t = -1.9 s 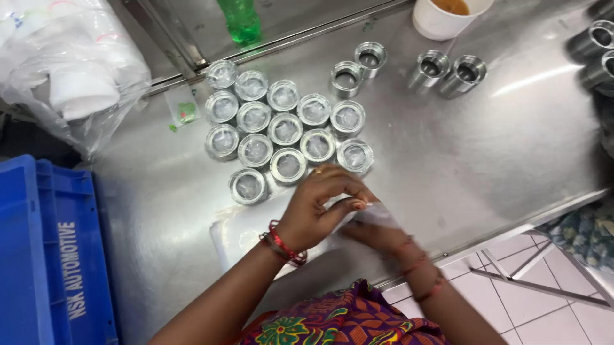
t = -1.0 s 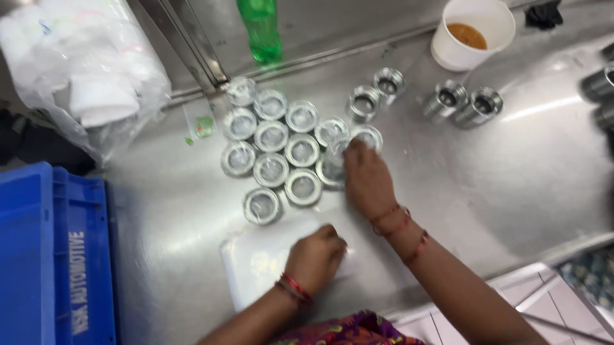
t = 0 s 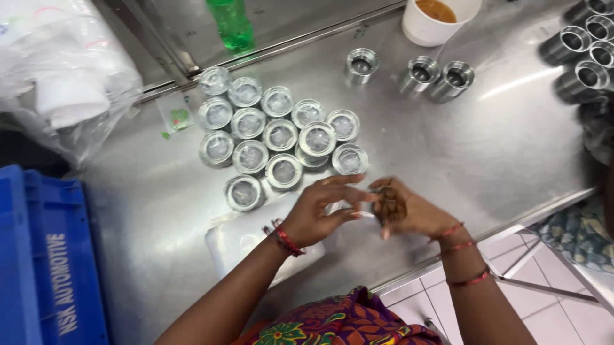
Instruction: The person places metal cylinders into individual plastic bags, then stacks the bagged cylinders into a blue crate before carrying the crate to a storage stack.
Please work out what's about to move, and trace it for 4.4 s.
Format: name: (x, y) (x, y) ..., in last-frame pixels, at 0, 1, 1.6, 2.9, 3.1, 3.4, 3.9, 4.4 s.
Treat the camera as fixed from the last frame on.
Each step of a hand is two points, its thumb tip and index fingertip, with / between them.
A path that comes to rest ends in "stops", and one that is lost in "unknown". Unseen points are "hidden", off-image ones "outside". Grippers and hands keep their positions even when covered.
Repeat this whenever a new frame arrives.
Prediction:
metal cylinder: (386, 204) (402, 164) (391, 102) stops
metal cylinder: (420, 75) (420, 75) (432, 124) (384, 205) (406, 175) (403, 145) stops
metal cylinder: (454, 80) (454, 80) (454, 80) (454, 80) (454, 80) (456, 74) (401, 203) (369, 204)
small clear plastic bag: hidden hidden hidden hidden hidden hidden (349, 208) (380, 221)
left hand: (359, 213)/(357, 208) (349, 222)/(344, 220) (347, 216)/(345, 213) (359, 212)/(350, 189) (333, 236)/(331, 233) (355, 238)/(351, 231) (348, 222)/(348, 216) (363, 205)/(364, 198)
right hand: (376, 229)/(368, 186) (411, 190)/(412, 170) (422, 154)/(437, 105) (394, 212)/(395, 199) (407, 200)/(408, 173) (435, 94)/(468, 42) (401, 226)/(388, 186) (352, 212)/(357, 192)

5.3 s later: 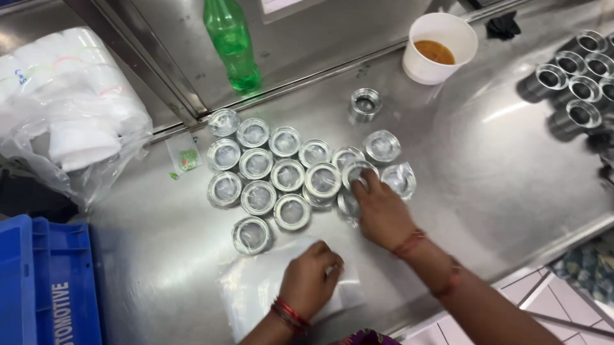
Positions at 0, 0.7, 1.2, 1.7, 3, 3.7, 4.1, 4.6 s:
metal cylinder: (224, 189) (224, 189) (224, 189) (224, 189) (224, 189) (209, 234) (200, 263) outside
metal cylinder: (292, 211) (292, 211) (292, 211) (292, 211) (292, 211) (286, 253) (273, 257) outside
metal cylinder: (250, 235) (250, 235) (250, 235) (250, 235) (245, 279) (223, 227) (180, 271) outside
metal cylinder: (364, 104) (420, 242) (366, 317) (350, 280) (267, 258) (265, 269) (257, 272) outside
metal cylinder: (359, 177) (363, 207) stops
small clear plastic bag: (359, 177) (363, 206) (363, 206) (363, 206) (363, 206) (363, 206) (363, 206) hidden
left hand: (339, 271)/(338, 266) (327, 291)/(324, 289) (355, 323)/(357, 313) (345, 283)/(339, 262) (264, 290)/(231, 238) (230, 241)/(227, 205) (210, 283)/(191, 255) outside
right hand: (368, 196)/(360, 177) (420, 262)/(407, 219) (359, 333)/(349, 301) (357, 270)/(361, 258) (289, 242)/(287, 227) (284, 276)/(283, 241) (266, 283)/(271, 231) outside

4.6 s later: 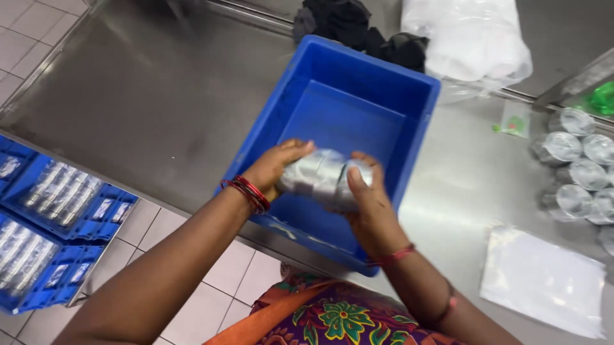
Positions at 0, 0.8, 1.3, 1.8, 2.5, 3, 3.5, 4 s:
metal cylinder: (549, 186) (549, 186) (549, 186) (549, 186) (507, 197) (378, 203) (323, 230) hidden
metal cylinder: hidden hidden hidden (576, 208) (559, 212) (414, 206) (364, 232) hidden
metal cylinder: (313, 173) (288, 208) hidden hidden (259, 159) hidden hidden hidden
metal cylinder: (568, 201) (568, 201) (568, 201) (549, 143) (517, 183) (357, 195) hidden hidden
metal cylinder: (332, 179) hidden hidden hidden (268, 168) hidden hidden hidden
metal cylinder: (294, 171) hidden hidden hidden (263, 169) (263, 169) hidden hidden
metal cylinder: hidden hidden hidden (580, 205) (565, 209) (434, 212) hidden hidden
metal cylinder: (353, 184) hidden hidden hidden (278, 176) hidden hidden hidden
left hand: (310, 143)/(313, 152) (318, 206)/(326, 210) (407, 153)/(419, 124) (543, 183)/(568, 146) (507, 209)/(522, 182) (362, 232)/(375, 181) (330, 257)/(345, 219) (509, 169)/(543, 134)
right hand: (359, 172)/(351, 157) (305, 195)/(319, 192) (578, 213)/outside (545, 221)/(592, 194) (539, 225)/(576, 194) (399, 238)/(433, 179) (363, 245)/(376, 219) outside

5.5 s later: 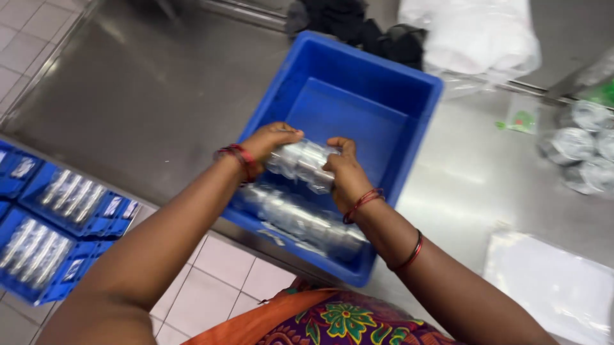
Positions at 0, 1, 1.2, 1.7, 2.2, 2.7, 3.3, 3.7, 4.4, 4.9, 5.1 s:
metal cylinder: (588, 115) (588, 115) (588, 115) (567, 118) (543, 122) (331, 180) hidden hidden hidden hidden hidden
metal cylinder: outside outside outside outside outside (361, 191) hidden hidden hidden hidden hidden
metal cylinder: hidden outside outside outside outside (377, 199) hidden hidden hidden hidden hidden
metal cylinder: (570, 145) (570, 145) (563, 131) (563, 132) (563, 133) (345, 187) hidden hidden hidden hidden hidden
metal cylinder: (593, 174) (593, 174) (593, 174) (593, 174) (593, 174) (593, 174) (593, 174) (593, 174) (516, 170) (450, 167) (310, 133)
metal cylinder: outside outside outside outside outside outside outside outside outside (538, 193) (325, 148)
metal cylinder: outside outside outside outside outside outside outside outside outside outside (337, 162)
left hand: (300, 134)/(299, 134) (488, 133)/(513, 104) (539, 156)/(579, 103) (548, 125)/(578, 95) (538, 156)/(533, 116) (326, 213)/(346, 167) (352, 202)/(350, 166) (421, 173)/(426, 104) (536, 161)/(542, 155) (454, 212)/(481, 147) (315, 164)/(339, 125)
right hand: (324, 165)/(328, 143) (585, 180)/outside (598, 144)/outside (595, 167)/(611, 148) (578, 166)/(596, 135) (358, 212)/(369, 170) (367, 197)/(371, 181) outside outside (476, 193)/(494, 148) (348, 124)/(345, 121)

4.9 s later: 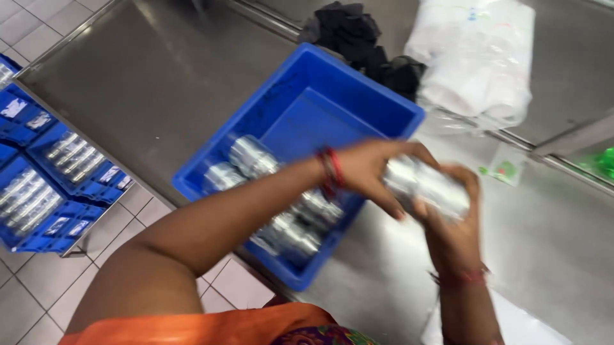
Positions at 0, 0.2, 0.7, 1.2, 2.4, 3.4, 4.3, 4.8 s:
metal cylinder: (401, 177) (292, 131) (292, 160) hidden hidden hidden hidden hidden
metal cylinder: (427, 189) (276, 132) hidden hidden hidden hidden hidden hidden
metal cylinder: (453, 200) (281, 144) hidden hidden hidden hidden hidden hidden
metal cylinder: hidden hidden hidden hidden outside (535, 208) stops
metal cylinder: hidden hidden hidden hidden outside outside outside (542, 307)
small clear plastic bag: hidden hidden hidden hidden outside (535, 208) stops
left hand: (399, 219)/(434, 165) (287, 158)/(317, 127) (286, 178)/(305, 149) (392, 242)/(401, 222) (551, 324)/(554, 320) (472, 308)/(474, 299) (514, 326)/(525, 324) (477, 299)/(494, 286)
right hand: (419, 205)/(446, 169) (324, 127)/(328, 127) (304, 129)/(306, 133) outside/(589, 335) (489, 343)/(534, 285) (517, 328)/(591, 324) outside/(513, 300) (484, 317)/(505, 304)

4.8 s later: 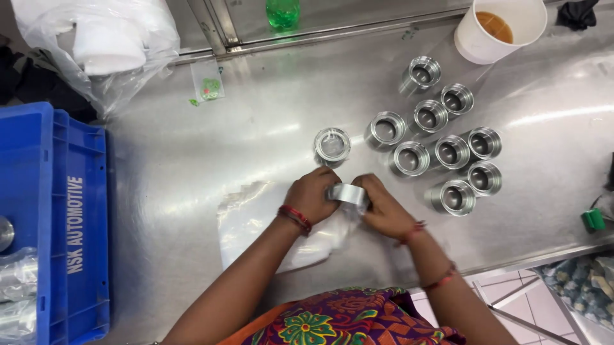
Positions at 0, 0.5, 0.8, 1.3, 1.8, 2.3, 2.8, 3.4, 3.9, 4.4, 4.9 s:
metal cylinder: (348, 196) (348, 148) (316, 99) stops
metal cylinder: (411, 158) (411, 158) (398, 176) (375, 185) (352, 194) (341, 124) stops
metal cylinder: (387, 129) (387, 129) (387, 129) (387, 129) (387, 129) (382, 140) (392, 190) (363, 188) (370, 130) stops
metal cylinder: (430, 117) (430, 117) (430, 117) (430, 117) (430, 117) (430, 117) (430, 117) (430, 117) (420, 127) (368, 191) (377, 183)
left hand: (340, 201)/(342, 182) (352, 228)/(351, 224) (337, 208)/(336, 208) (371, 201)/(372, 194) (333, 199)/(335, 188) (347, 218)/(347, 221) (364, 196)/(364, 193) (345, 190)/(345, 180) (339, 219)/(338, 220) (352, 195)/(350, 192) (350, 188)/(355, 186)
right hand: (349, 212)/(354, 189) (357, 178)/(351, 152) (389, 192)/(407, 156) (352, 236)/(346, 188) (346, 215)/(346, 186) (375, 154)/(375, 102) (380, 203)/(376, 170) (362, 211)/(359, 185) (411, 139)/(411, 99) (369, 191)/(372, 171) (367, 207)/(364, 169)

